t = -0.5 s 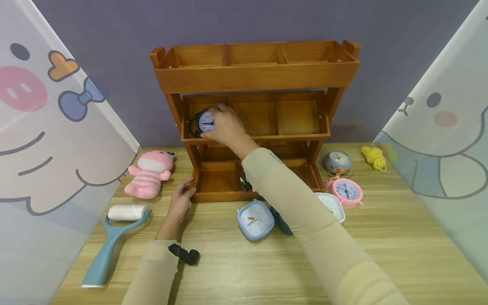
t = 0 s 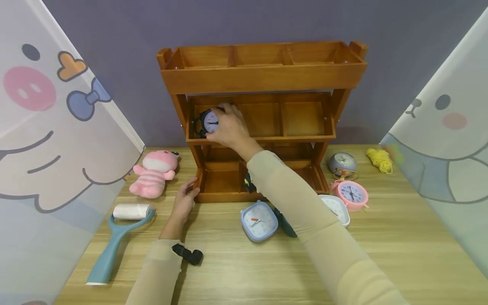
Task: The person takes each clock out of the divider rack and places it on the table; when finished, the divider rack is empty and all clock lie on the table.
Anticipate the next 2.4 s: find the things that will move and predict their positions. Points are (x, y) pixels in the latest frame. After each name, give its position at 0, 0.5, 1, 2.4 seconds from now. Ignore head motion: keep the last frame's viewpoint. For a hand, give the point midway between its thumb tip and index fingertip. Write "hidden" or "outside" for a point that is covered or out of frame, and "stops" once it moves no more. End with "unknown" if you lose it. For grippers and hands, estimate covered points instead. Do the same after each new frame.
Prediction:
black twin-bell alarm clock with purple face: (210, 122) (211, 115) (219, 127) (217, 213)
right hand: (205, 120) (205, 113) (213, 126) (212, 215)

